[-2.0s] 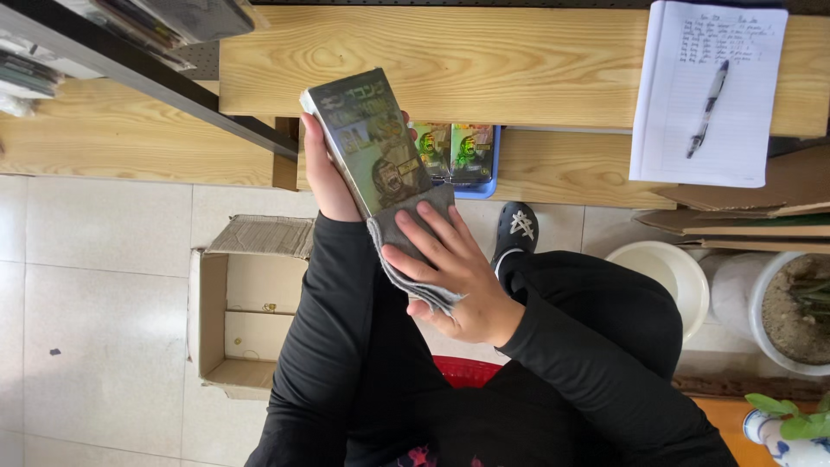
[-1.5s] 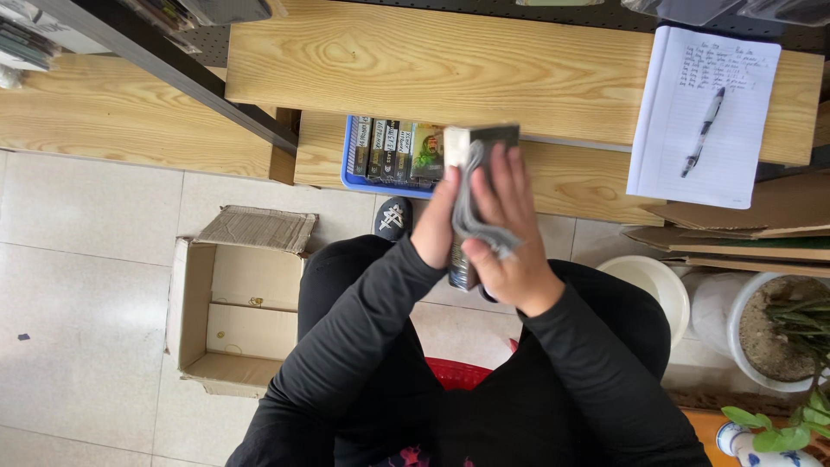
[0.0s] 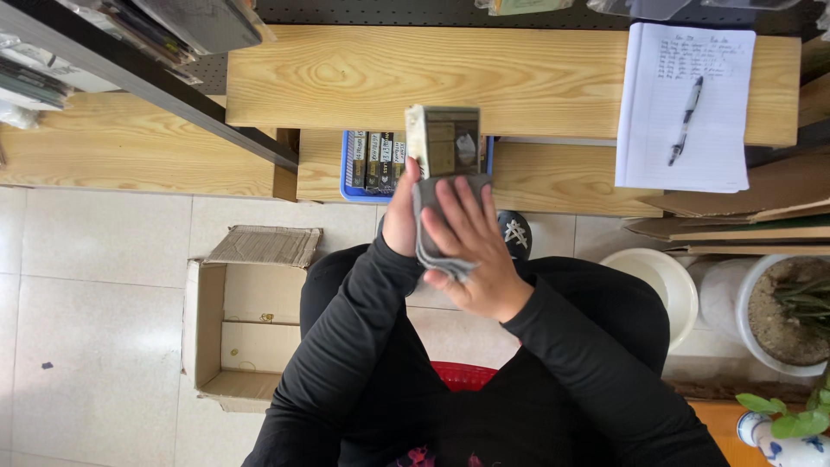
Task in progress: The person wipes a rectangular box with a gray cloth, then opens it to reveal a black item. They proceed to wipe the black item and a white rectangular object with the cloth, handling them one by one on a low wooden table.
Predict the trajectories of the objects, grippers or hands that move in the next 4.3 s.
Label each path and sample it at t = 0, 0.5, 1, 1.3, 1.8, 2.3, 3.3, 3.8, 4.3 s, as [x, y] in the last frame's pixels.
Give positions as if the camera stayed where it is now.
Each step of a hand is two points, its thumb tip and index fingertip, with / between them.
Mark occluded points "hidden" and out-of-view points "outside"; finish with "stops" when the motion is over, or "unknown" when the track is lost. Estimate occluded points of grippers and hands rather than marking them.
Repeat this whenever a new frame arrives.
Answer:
shiny printed screen protector box: [446, 175] [499, 237] [419, 166] [373, 150] [456, 171] [497, 238] [459, 204] [494, 228] [421, 168]
folded gray cloth: [447, 227] [529, 165] [437, 231] [436, 246] [460, 217] [527, 156] [483, 185] [521, 154] [444, 228]
left hand: [414, 150]/[464, 143] [504, 211]/[516, 185] [386, 145]/[419, 131] [330, 127]/[371, 110] [431, 156]/[468, 150] [502, 220]/[498, 243] [463, 173]/[495, 184] [504, 200]/[507, 193] [392, 134]/[429, 131]
right hand: [424, 279]/[420, 213] [531, 184]/[536, 120] [423, 282]/[411, 221] [467, 268]/[420, 222] [438, 264]/[440, 191] [547, 158]/[523, 116] [457, 220]/[463, 153] [528, 158]/[521, 112] [422, 270]/[399, 225]

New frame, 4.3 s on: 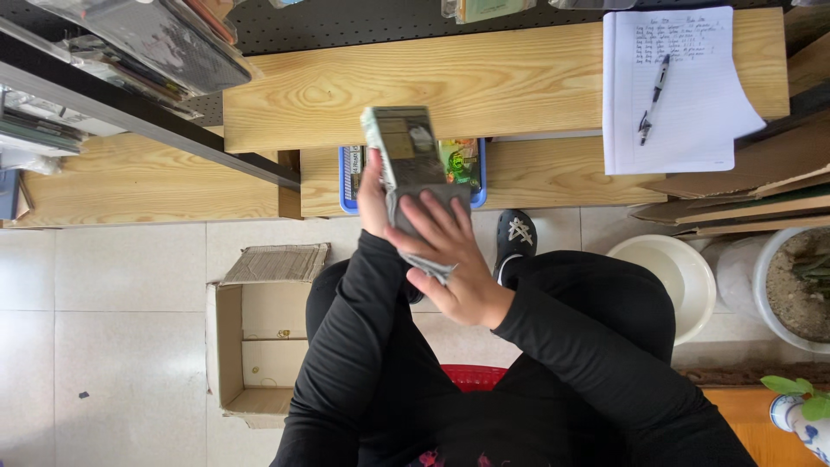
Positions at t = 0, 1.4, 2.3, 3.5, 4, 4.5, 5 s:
shiny printed screen protector box: [407, 175] [408, 150] [462, 179] [469, 141] [441, 150] [435, 148] [433, 161]
folded gray cloth: [428, 231] [547, 92] stops
left hand: [375, 145]/[412, 139] [446, 172]/[363, 116] [452, 216]/[433, 137] [426, 157]/[392, 127] [401, 161]/[359, 119] [390, 161]/[352, 116] [392, 170]/[336, 114]
right hand: [411, 273]/[385, 231] [562, 116]/[588, 120] [501, 155]/[505, 109] [558, 126]/[554, 111] [525, 134]/[521, 112] [524, 141]/[506, 140] [529, 132]/[519, 115]

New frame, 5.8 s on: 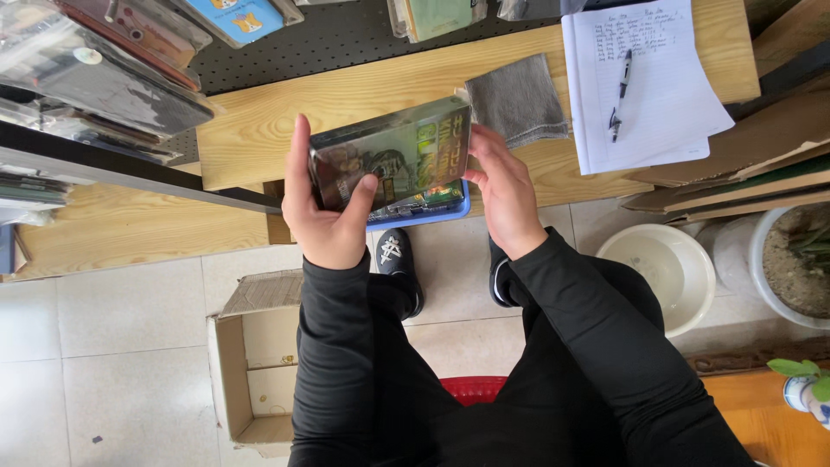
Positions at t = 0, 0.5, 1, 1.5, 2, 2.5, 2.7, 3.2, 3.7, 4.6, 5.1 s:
shiny printed screen protector box: [390, 158] [396, 166] [382, 174] [390, 178] [372, 161] [331, 134] [314, 152] [320, 135] [308, 130] stops
stack of white sleeved screen protectors: hidden hidden hidden hidden [473, 155] [515, 98] [551, 86] [492, 132] [473, 139] [432, 129] [413, 90]
left hand: [367, 172]/[292, 123] [367, 193]/[285, 144] [351, 178]/[281, 114] [355, 180]/[293, 118] [347, 169]/[284, 110] [287, 159]/[248, 117] [274, 168]/[256, 111] [298, 162]/[284, 176] [310, 157]/[292, 182] [366, 146]/[348, 122] [399, 104]/[390, 76]
right hand: [482, 145]/[458, 131] [498, 142]/[458, 141] [460, 193]/[450, 184] [438, 190]/[437, 175] [462, 159]/[465, 148] [563, 107]/[596, 58] [587, 96]/[601, 57] [536, 108]/[552, 90] [511, 115]/[526, 99] [446, 120]/[459, 111] [415, 98]/[436, 55]

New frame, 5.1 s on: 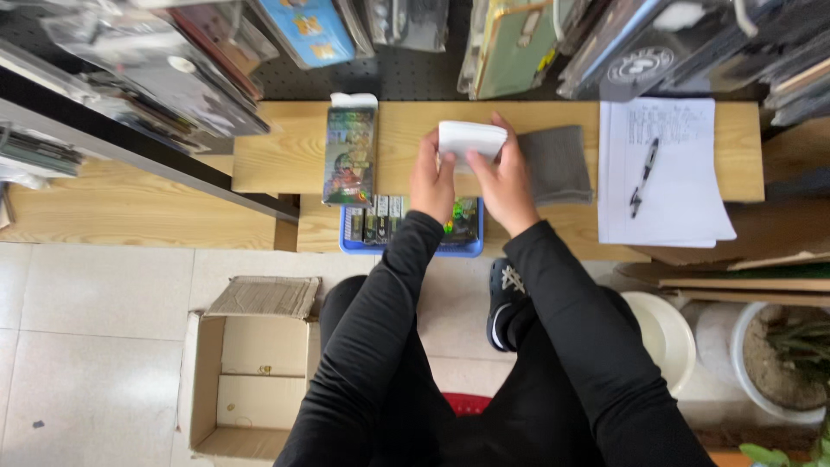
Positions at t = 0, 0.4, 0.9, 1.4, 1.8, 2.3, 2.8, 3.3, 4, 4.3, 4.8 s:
stack of white sleeved screen protectors: [469, 145] [469, 156] [454, 158] stops
black and clear pen: [645, 176] [645, 176] [645, 176] [645, 176] [645, 176] [645, 176] [645, 176] [645, 176] [699, 203] stops
left hand: [449, 153]/[446, 127] [456, 166]/[447, 134] [452, 166]/[434, 145] [450, 172]/[423, 139] [458, 180]/[433, 144] [463, 180]/[445, 149] [460, 183]/[446, 157] [463, 206]/[457, 186] [457, 193]/[439, 168] [458, 209]/[436, 178] [463, 198]/[434, 168]
right hand: [469, 152]/[495, 118] [474, 167]/[487, 143] [463, 175]/[464, 171] [522, 160]/[543, 137] [529, 163]/[554, 137] [558, 196]/[571, 203] [577, 221]/[600, 236] [603, 159]/[620, 144] [610, 172]/[624, 147] [512, 178]/[520, 151] [472, 196]/[482, 186]

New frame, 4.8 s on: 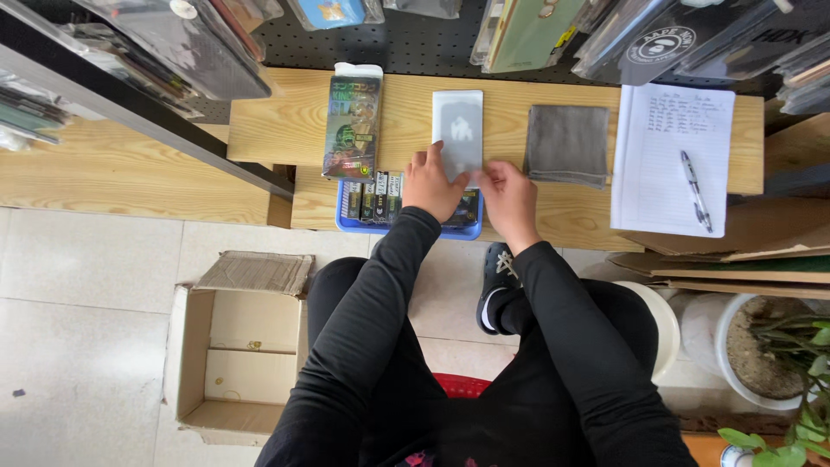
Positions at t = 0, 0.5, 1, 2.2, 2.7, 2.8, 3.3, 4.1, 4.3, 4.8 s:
single white paper sleeve: [458, 137] [469, 141] [433, 175] [495, 255] [519, 293] [515, 281] [465, 259] [425, 228] [399, 208] [442, 235]
black screen protector with gorilla logo: hidden hidden hidden [529, 181] [583, 158] [560, 172] [485, 230] [449, 202] [427, 190] [470, 217]
left hand: [467, 177]/[438, 145] [467, 179]/[433, 147] [413, 144]/[473, 127] [484, 204]/[540, 229] [506, 241]/[573, 279] [493, 225]/[570, 252] [448, 181]/[524, 220] [408, 156]/[463, 155] [387, 150]/[451, 150] [431, 177]/[462, 172]
right hand: [476, 176]/[487, 166] [481, 175]/[489, 176] [468, 216]/[465, 215] [564, 195]/[520, 146] [645, 130]/[602, 102] [622, 132]/[582, 112] [532, 176]/[502, 156] [458, 270]/[430, 218] [430, 306]/[401, 258] [487, 237]/[460, 183]

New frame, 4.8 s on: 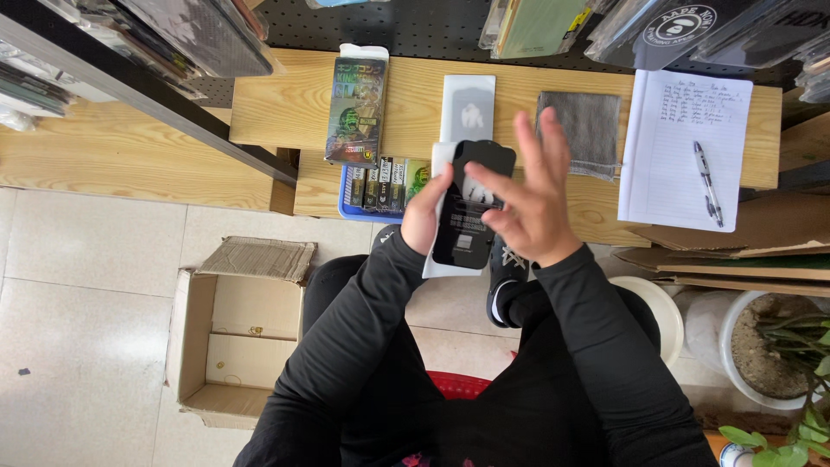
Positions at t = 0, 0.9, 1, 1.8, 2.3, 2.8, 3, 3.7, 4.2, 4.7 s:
single white paper sleeve: [444, 223] [447, 216] [451, 229] [438, 213] [466, 227] [449, 221] [449, 223] [410, 190] [417, 194] [409, 193]
black screen protector with gorilla logo: [473, 205] [465, 197] [477, 204] [461, 191] [494, 214] [473, 195] [472, 195] [411, 153] [422, 152] [410, 152]
left hand: [434, 163]/[466, 158] [434, 146]/[479, 147] [448, 159]/[485, 158] [439, 137]/[468, 149] [498, 186]/[516, 179] [444, 162]/[495, 171] [442, 160]/[492, 168] [376, 131]/[434, 119] [376, 125]/[427, 105] [361, 127]/[414, 106]
right hand: [489, 224]/[464, 168] [461, 233]/[443, 178] [488, 221]/[468, 160] [452, 250]/[429, 198] [500, 211]/[500, 140] [511, 199]/[517, 127] [505, 201]/[513, 126] [463, 256]/[446, 190] [449, 271]/[425, 216] [464, 261]/[453, 201]

